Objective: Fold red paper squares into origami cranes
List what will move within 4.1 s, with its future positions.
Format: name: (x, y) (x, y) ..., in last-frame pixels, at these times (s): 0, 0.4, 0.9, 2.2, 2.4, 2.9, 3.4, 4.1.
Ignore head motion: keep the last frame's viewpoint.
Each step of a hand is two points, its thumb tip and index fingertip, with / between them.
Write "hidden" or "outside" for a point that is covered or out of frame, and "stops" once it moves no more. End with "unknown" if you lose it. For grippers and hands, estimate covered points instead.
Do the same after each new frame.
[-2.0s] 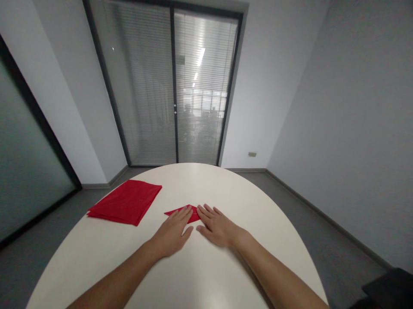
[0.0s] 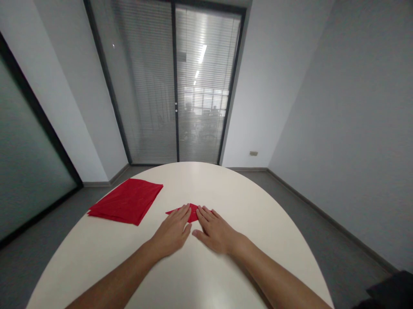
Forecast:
left hand: (190, 224)/(193, 210) (192, 223)/(198, 209) (191, 224)/(196, 212) (194, 228)/(200, 219) stops
right hand: (193, 232)/(195, 211) (196, 227)/(198, 219) (198, 231)/(196, 234) (200, 228)/(203, 204) (201, 226)/(204, 204) (204, 216)/(204, 204) (205, 211)/(203, 206) (197, 225)/(195, 207)

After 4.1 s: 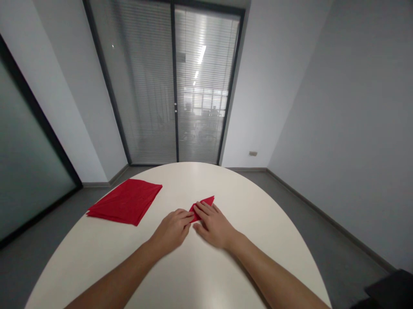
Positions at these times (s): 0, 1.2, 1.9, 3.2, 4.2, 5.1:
left hand: (189, 223)/(199, 219) (188, 223)/(195, 216) (187, 224)/(195, 217) (193, 234)/(199, 217) (183, 218)/(185, 219) (189, 223)/(191, 218)

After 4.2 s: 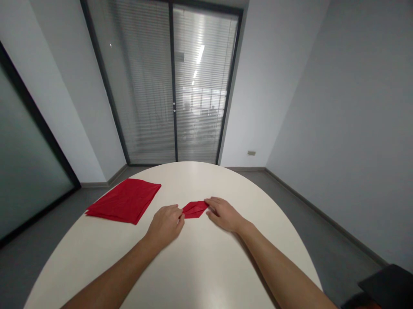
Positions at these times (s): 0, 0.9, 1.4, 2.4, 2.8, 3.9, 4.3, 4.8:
left hand: (182, 215)/(185, 216) (188, 220)/(191, 215) (182, 217)/(188, 214) (182, 210)/(188, 207) (182, 210)/(184, 204) (185, 214)/(191, 206) (190, 228)/(198, 213) (189, 228)/(198, 213)
right hand: (208, 212)/(203, 200) (204, 214)/(203, 215) (205, 209)/(202, 211) (203, 212)/(200, 209) (205, 207)/(204, 205) (193, 228)/(191, 209) (196, 225)/(199, 203) (196, 224)/(196, 204)

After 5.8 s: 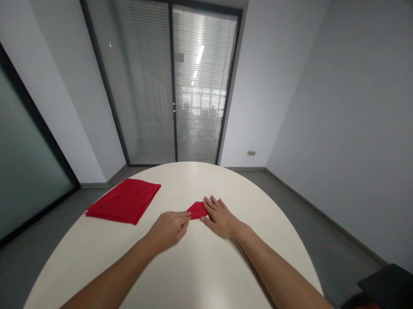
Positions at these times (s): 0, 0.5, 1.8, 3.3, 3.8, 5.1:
partly folded red origami paper: (197, 210) (196, 211) (195, 205) (189, 216) (187, 213) (187, 212)
left hand: (187, 222)/(194, 220) (186, 219)/(190, 220) (183, 220)/(194, 218) (188, 224)/(192, 213) (185, 221)/(189, 209) (186, 216)/(191, 210)
right hand: (202, 218)/(202, 201) (202, 218)/(198, 213) (195, 222)/(193, 215) (194, 238)/(190, 224) (203, 211)/(199, 212) (196, 213)/(194, 214)

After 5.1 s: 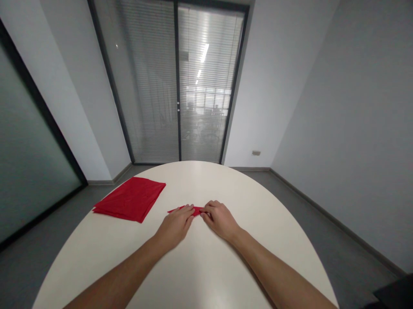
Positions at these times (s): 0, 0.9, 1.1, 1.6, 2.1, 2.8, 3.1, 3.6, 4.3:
left hand: (192, 216)/(197, 210) (187, 217)/(199, 209) (187, 217)/(198, 208) (188, 222)/(197, 209) (189, 225)/(196, 209) (191, 223)/(193, 208) (185, 218)/(183, 204) (195, 225)/(199, 211) (193, 225)/(198, 211)
right hand: (203, 213)/(200, 213) (203, 215)/(199, 212) (190, 235)/(193, 210) (191, 237)/(194, 209) (204, 219)/(211, 204) (200, 224)/(199, 206) unknown

